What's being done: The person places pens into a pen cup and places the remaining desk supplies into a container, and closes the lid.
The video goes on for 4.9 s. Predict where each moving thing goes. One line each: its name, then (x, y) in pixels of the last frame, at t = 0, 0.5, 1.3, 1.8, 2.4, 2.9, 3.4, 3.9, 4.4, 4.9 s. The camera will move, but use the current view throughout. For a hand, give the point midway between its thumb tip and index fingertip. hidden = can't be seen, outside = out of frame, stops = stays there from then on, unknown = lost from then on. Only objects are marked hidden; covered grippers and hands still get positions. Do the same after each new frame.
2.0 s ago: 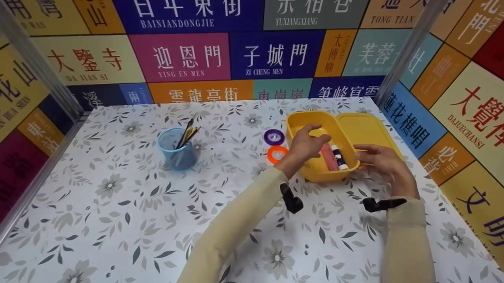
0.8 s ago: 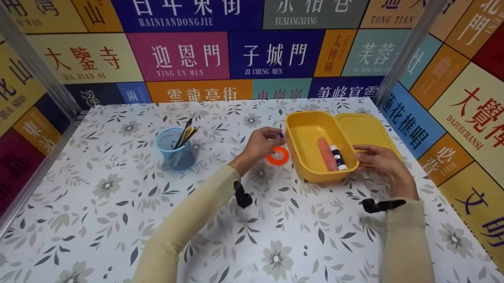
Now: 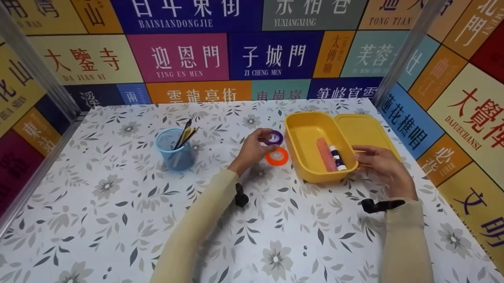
orange tape roll: (276, 156) (276, 156) (276, 156) (276, 155) (277, 155) (277, 150) (276, 140) (287, 134) (300, 138) (311, 144)
left hand: (280, 135) (277, 140) (280, 148) (281, 150) (280, 147) (280, 142) (279, 136) (290, 130) (303, 131) (314, 138)

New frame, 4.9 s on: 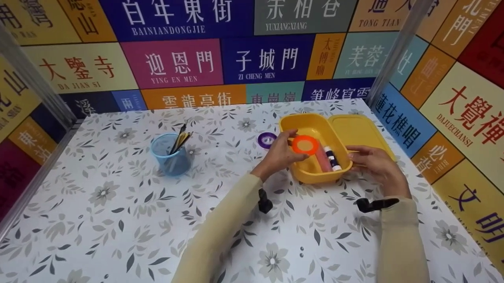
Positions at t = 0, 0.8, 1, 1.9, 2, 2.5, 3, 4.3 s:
orange tape roll: (305, 145) (311, 150) (310, 152) (316, 164) stops
left hand: (308, 139) (315, 143) (315, 144) (309, 139) (304, 136) (283, 129) (277, 128) (272, 134)

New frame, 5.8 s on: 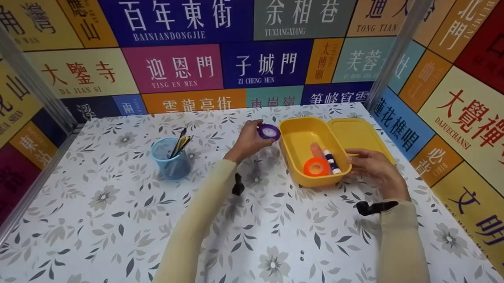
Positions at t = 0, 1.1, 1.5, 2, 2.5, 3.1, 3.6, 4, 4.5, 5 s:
purple tape roll: (269, 132) (298, 139) (301, 143) (303, 145) (299, 156) stops
left hand: (274, 128) (300, 132) (305, 136) (309, 139) (308, 136) (300, 127) (289, 131) (288, 135) (286, 140) (291, 148)

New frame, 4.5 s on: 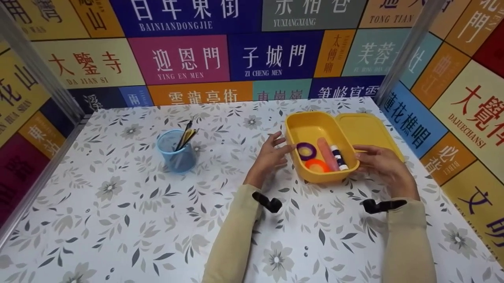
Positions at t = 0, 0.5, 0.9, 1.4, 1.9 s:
left hand: (293, 135) (297, 143) (300, 149) stops

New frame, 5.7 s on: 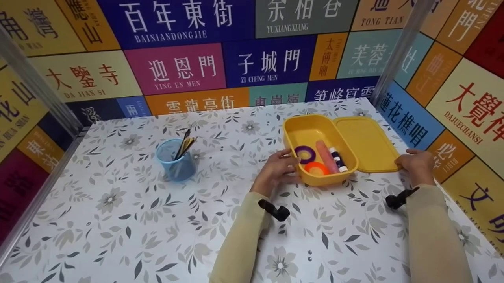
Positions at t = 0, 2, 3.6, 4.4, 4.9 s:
yellow container lid: (367, 144) (366, 150) (375, 153) (391, 132) (385, 118)
right hand: (406, 153) (403, 152) (410, 153) (430, 140) (426, 129)

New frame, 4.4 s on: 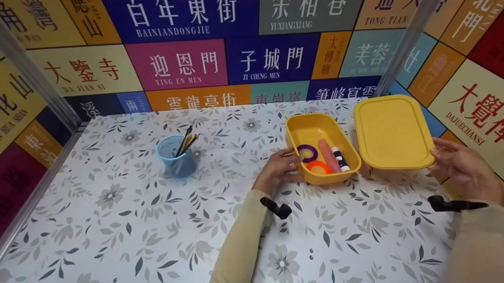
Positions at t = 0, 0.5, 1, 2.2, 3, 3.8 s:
yellow container lid: (393, 132) (388, 117) (362, 110) (333, 126) (322, 129) (324, 136)
left hand: (304, 150) (303, 151) (303, 151) (293, 135) (297, 130) (300, 137)
right hand: (433, 141) (429, 129) (399, 127) (371, 134) (359, 134) (359, 138)

